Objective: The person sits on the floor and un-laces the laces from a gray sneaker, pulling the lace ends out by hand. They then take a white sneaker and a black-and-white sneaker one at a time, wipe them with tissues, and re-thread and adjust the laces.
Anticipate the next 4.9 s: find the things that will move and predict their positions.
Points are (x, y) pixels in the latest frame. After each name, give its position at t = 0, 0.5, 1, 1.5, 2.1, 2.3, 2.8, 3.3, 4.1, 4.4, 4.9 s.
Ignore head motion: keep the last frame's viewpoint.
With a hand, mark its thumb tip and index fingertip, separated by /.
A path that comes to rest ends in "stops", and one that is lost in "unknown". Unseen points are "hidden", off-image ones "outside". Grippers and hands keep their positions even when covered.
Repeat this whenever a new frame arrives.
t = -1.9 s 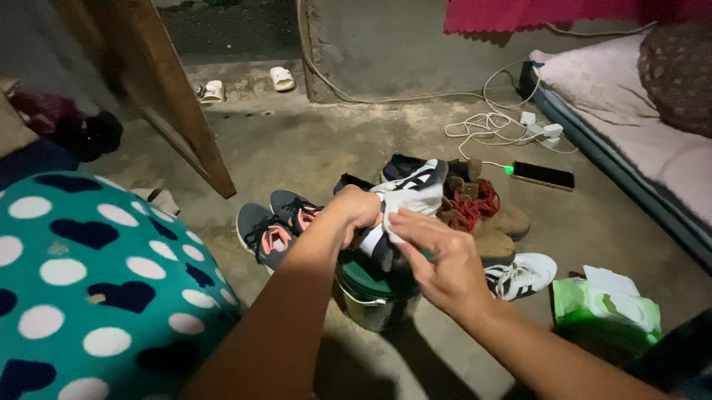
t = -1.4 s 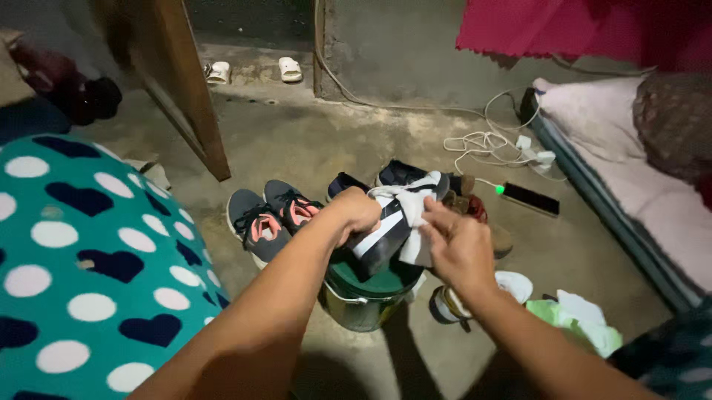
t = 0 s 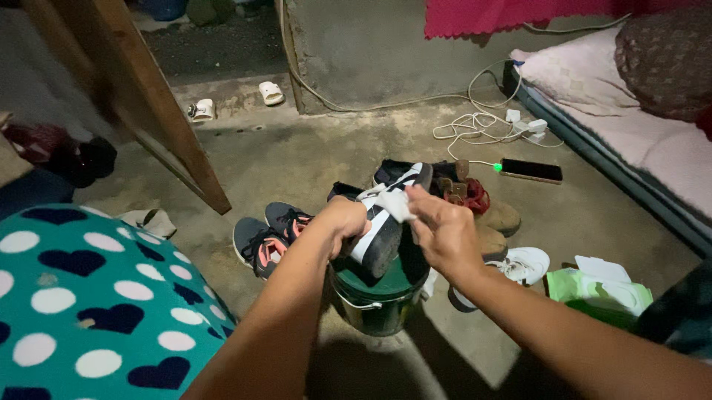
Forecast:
white sneaker with black stripes: (389, 218) (387, 217) (386, 218) (387, 218) (386, 219) (388, 216) (387, 211) (385, 210) (385, 220) (385, 210) (384, 246)
white tissue wipe: (394, 203) (459, 186) (408, 193) (410, 195) (412, 187) (409, 191) (456, 182) (463, 185) (438, 189) (480, 179) (462, 180)
left hand: (365, 225)/(366, 224) (369, 225)/(366, 223) (371, 221)/(368, 219) (372, 220)/(367, 219) (376, 220)/(375, 221) (373, 217)/(372, 219) (372, 217)/(366, 218) (388, 206)/(367, 214) (387, 222)/(365, 225) (385, 230)/(374, 215) (419, 193)/(406, 196)
right hand: (410, 218)/(407, 205) (473, 178)/(477, 176) (421, 200)/(416, 186) (417, 207)/(416, 196) (419, 200)/(419, 191) (409, 212)/(407, 201) (480, 185)/(473, 180) (482, 169)/(473, 179) (462, 194)/(450, 180) (501, 176)/(502, 180) (479, 157)/(461, 162)

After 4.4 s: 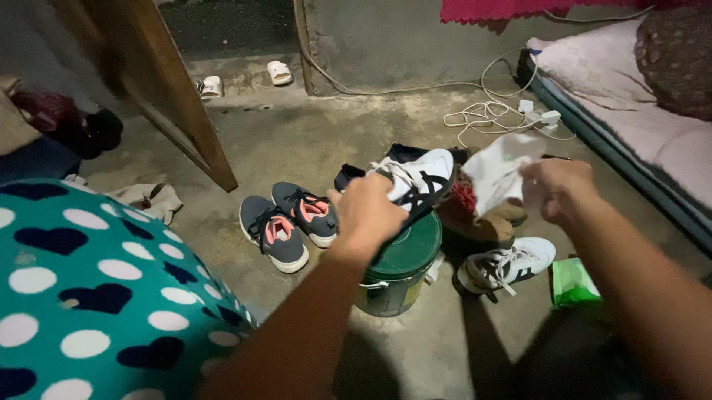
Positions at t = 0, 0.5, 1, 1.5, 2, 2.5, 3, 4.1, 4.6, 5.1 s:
white sneaker with black stripes: (412, 189) (415, 222) (415, 222) (415, 222) (425, 205) (421, 207) (414, 212) (411, 216) (415, 219) (419, 221)
white tissue wipe: (501, 169) (485, 167) (460, 172) (456, 189) (509, 173) (465, 197) (474, 206) (437, 200) (445, 215) (454, 230)
left hand: (402, 214)/(392, 198) (442, 177)/(428, 179) (438, 166)/(438, 162) (415, 174)/(423, 173) (438, 212)/(413, 166) (423, 211)/(396, 186) (390, 177)/(391, 177) (338, 160)/(333, 163) (405, 221)/(409, 186) (422, 197)/(407, 203)
right hand: (524, 166)/(524, 171) (505, 144)/(485, 149) (484, 150)/(463, 154) (496, 151)/(480, 161) (509, 175)/(511, 171) (483, 208)/(466, 190) (475, 176)/(460, 175) (419, 211)/(412, 196) (418, 209)/(424, 211) (426, 210)/(424, 214)

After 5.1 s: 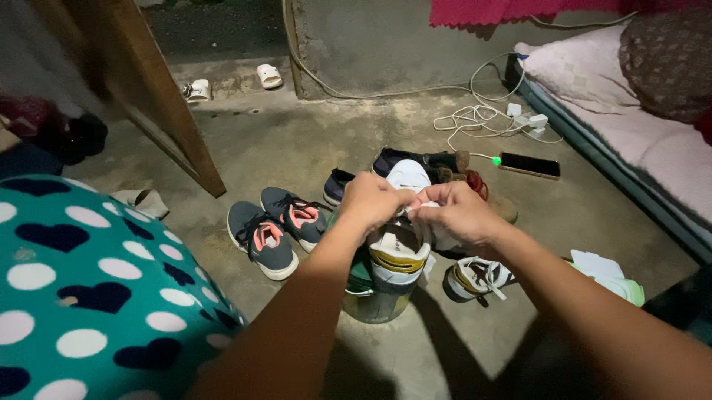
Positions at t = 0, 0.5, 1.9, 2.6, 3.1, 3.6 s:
white tissue wipe: (441, 231) (444, 233) (473, 226) (438, 231) (441, 210) (488, 197)
left hand: (409, 198)/(394, 204) (370, 175)/(377, 176) (395, 185)/(392, 203) (391, 197)/(392, 191) (358, 165)/(368, 165) (278, 176)/(277, 176)
right hand: (413, 211)/(411, 215) (417, 212)/(413, 217) (432, 202)/(432, 199) (411, 193)/(410, 197) (443, 165)/(426, 173) (495, 164)/(487, 163)

